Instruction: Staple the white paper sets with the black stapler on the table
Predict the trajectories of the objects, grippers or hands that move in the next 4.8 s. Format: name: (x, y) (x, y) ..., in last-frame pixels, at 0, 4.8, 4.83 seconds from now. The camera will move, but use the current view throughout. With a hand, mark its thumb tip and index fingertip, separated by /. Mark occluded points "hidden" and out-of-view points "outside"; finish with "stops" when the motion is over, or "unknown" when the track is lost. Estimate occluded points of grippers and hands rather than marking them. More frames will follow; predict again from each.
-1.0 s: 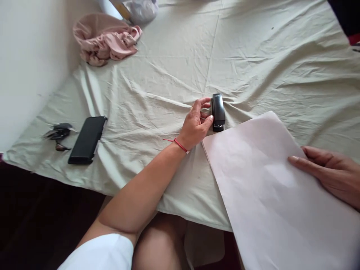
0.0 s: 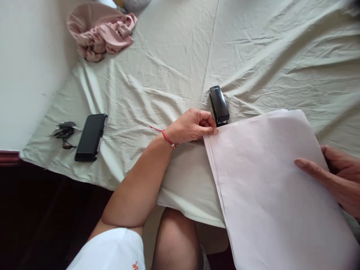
left hand: (219, 133)/(213, 132) (203, 143)/(222, 132) (203, 142)/(222, 131)
right hand: (294, 162)/(296, 159) (301, 153)/(304, 148) unknown

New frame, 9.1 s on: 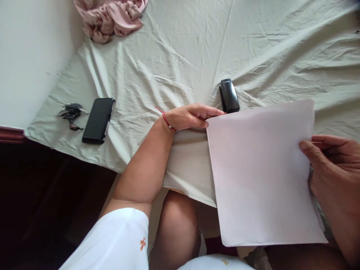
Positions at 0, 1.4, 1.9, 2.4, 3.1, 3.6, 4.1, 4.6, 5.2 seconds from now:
stack of white paper sheets: (263, 176) (263, 179) (262, 181) (269, 188) (263, 186) (263, 182) (265, 177) (264, 172) (267, 169)
left hand: (213, 133)/(230, 121) (218, 129)/(230, 119) (223, 124)/(233, 119) (236, 125)/(242, 125) (234, 123)/(234, 125) (234, 117)/(235, 111) (219, 139)/(217, 151) (223, 143)/(213, 155) (225, 146)/(216, 158)
right hand: (299, 142)/(309, 137) (299, 147)/(309, 142) (303, 146)/(304, 128) (304, 147)/(292, 145) (299, 143)/(303, 160) (303, 142)/(295, 152) (310, 143)/(299, 152) (308, 142)/(300, 150) (307, 143)/(306, 153)

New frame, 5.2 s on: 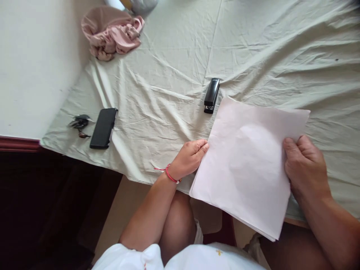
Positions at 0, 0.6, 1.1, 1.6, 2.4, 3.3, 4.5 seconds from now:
black stapler: (211, 95) (211, 95) (211, 95) (213, 93) (213, 97) (216, 124) (215, 122)
stack of white paper sheets: (249, 163) (251, 161) (250, 171) (249, 175) (247, 189) (258, 211) (257, 204)
left hand: (212, 144)/(205, 156) (212, 148)/(209, 158) (200, 132)/(199, 137) (214, 105)/(209, 115) (219, 89)/(206, 94) (213, 121)/(209, 123) (214, 127)/(218, 117)
right hand: (282, 138)/(284, 148) (283, 138)/(284, 139) (276, 140)/(271, 136) (272, 145)/(273, 146) (265, 152)/(263, 149) (269, 174)/(260, 162) (273, 163)/(267, 154)

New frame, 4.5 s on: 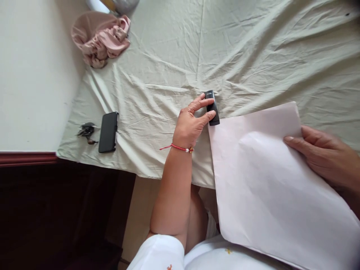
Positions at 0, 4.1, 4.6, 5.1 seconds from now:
black stapler: (212, 107) (203, 109) stops
stack of white paper sheets: (267, 186) (282, 164) (275, 166) (274, 167)
left hand: (214, 114)/(216, 102) (227, 127)/(224, 141) (225, 129)/(224, 142) (224, 128)/(223, 142)

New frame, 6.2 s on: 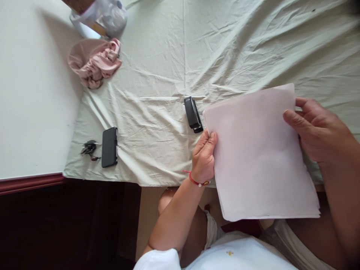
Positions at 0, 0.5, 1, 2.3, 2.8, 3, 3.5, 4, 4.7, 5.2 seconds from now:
stack of white paper sheets: (258, 155) (258, 161) (261, 176) (249, 190) (248, 189) (249, 189) (251, 189) (256, 190) (244, 159) (239, 159)
left hand: (215, 131)/(216, 125) (224, 135)/(217, 125) (218, 133)/(214, 131) (188, 129)/(190, 135) (186, 119)/(188, 127) (189, 119)/(187, 127) (192, 121)/(184, 128) (189, 121)/(182, 136) (180, 127)/(191, 136) (190, 137)/(194, 146)
right hand: (285, 111)/(280, 100) (277, 123)/(270, 113) (270, 128)/(261, 126) (251, 130)/(247, 131) (253, 131)/(250, 131) (252, 131)/(250, 131) (253, 129)/(248, 130) (253, 133)/(247, 131) (264, 118)/(261, 110) (260, 118)/(258, 110)

